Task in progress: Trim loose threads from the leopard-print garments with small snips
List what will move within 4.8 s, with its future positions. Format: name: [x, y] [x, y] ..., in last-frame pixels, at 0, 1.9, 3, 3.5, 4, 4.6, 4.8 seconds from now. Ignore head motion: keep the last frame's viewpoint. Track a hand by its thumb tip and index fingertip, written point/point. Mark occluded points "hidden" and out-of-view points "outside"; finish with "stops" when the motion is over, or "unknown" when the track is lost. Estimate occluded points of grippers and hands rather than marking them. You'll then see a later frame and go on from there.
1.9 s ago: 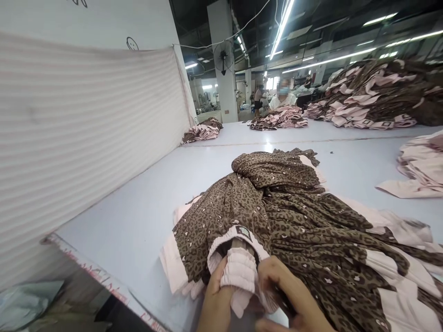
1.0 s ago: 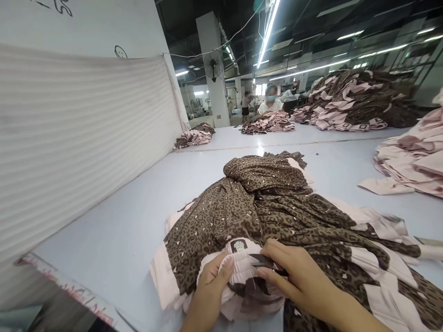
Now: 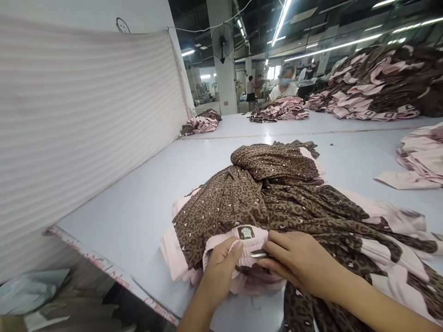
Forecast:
small black thread snips: [262, 255] [284, 255] hidden [252, 252] [255, 261] [262, 277] [257, 275]
leopard-print pants with pink waistband: [239, 226] [233, 217] hidden [266, 159] stops
leopard-print pants with pink waistband: hidden hidden [218, 221] [216, 216] [226, 231] [222, 236] [225, 239]
left hand: [244, 238]/[258, 244] [211, 233]/[218, 233] [187, 261]/[188, 243] [191, 245]/[196, 235] [253, 286]/[252, 267] [188, 247]/[189, 240] [211, 246]/[211, 249]
right hand: [261, 258]/[267, 257] [270, 263]/[268, 249] unknown

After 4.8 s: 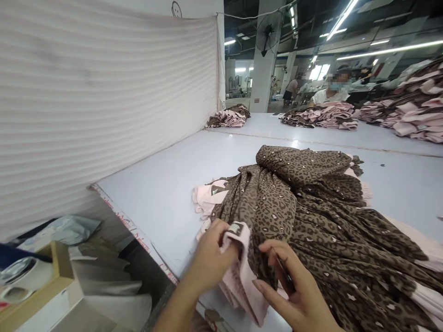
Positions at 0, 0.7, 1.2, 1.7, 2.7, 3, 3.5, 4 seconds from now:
small black thread snips: [282, 275] [296, 277] [274, 272] [273, 268] [300, 231] [300, 233] [320, 256] [284, 276]
leopard-print pants with pink waistband: [253, 231] [263, 235] [263, 232] [263, 231] [267, 230] [265, 230] [272, 229] [273, 226]
left hand: [235, 234]/[234, 237] [253, 245]/[256, 236] [258, 249]/[259, 239] [259, 245]/[257, 237] [253, 249]/[259, 237] [252, 281]/[268, 256] [251, 238]/[252, 239] [255, 238]/[270, 245]
right hand: [260, 272]/[262, 260] [285, 277]/[284, 282] [266, 272]/[270, 283] [268, 268]/[271, 278] [283, 226]/[287, 234] [282, 227]/[285, 235] [300, 254]/[301, 249] [280, 274]/[282, 290]

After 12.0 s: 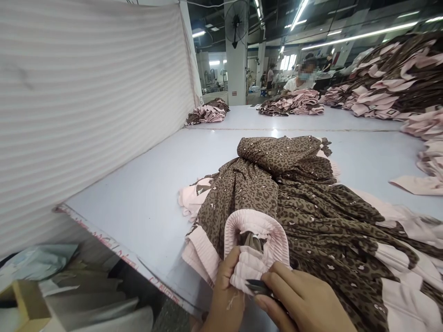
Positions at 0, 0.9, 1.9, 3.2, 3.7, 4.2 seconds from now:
small black thread snips: [260, 288] [263, 287] [263, 290] [269, 308] [272, 292] [278, 294]
left hand: [245, 271]/[237, 248] [262, 277]/[263, 254] [244, 269]/[238, 249] unknown
right hand: [265, 293]/[267, 294] [266, 295]/[266, 294] [264, 297]/[264, 296] [266, 311]/[253, 307] [269, 296]/[266, 295] [265, 289]/[264, 279]

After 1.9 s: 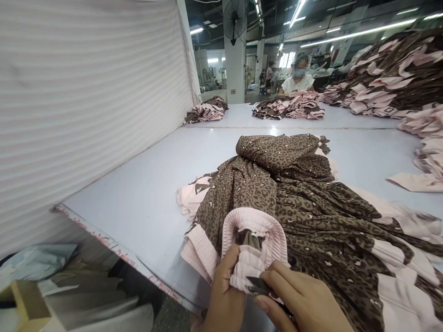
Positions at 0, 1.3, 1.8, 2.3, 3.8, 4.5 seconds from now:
small black thread snips: [260, 287] [266, 304] [269, 289] [275, 291] [266, 254] [268, 256]
right hand: [261, 294]/[262, 293] [264, 307]/[251, 304] [267, 293]/[263, 292] [263, 286]/[262, 276] [262, 255]/[270, 262] [267, 257]/[275, 264]

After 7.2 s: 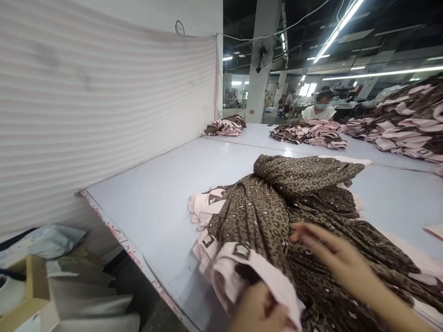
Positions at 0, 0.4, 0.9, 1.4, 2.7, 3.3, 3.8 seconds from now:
small black thread snips: hidden [291, 256] [299, 294] [312, 299] [294, 269] [295, 266] [284, 261]
leopard-print pants with pink waistband: [251, 242] [259, 241] [263, 244] [265, 245] [264, 236] [266, 238] [261, 241]
left hand: [289, 305]/[290, 294] [261, 281]/[269, 265] [253, 279]/[260, 255] [259, 277]/[264, 256] [258, 261]/[264, 251] [261, 235]/[269, 251] [263, 247]/[259, 251]
right hand: [293, 247]/[280, 237] [283, 257]/[278, 264] [286, 291]/[276, 279] [292, 292]/[291, 299] [287, 269]/[282, 261] [284, 260]/[283, 264] [281, 261]/[274, 259]

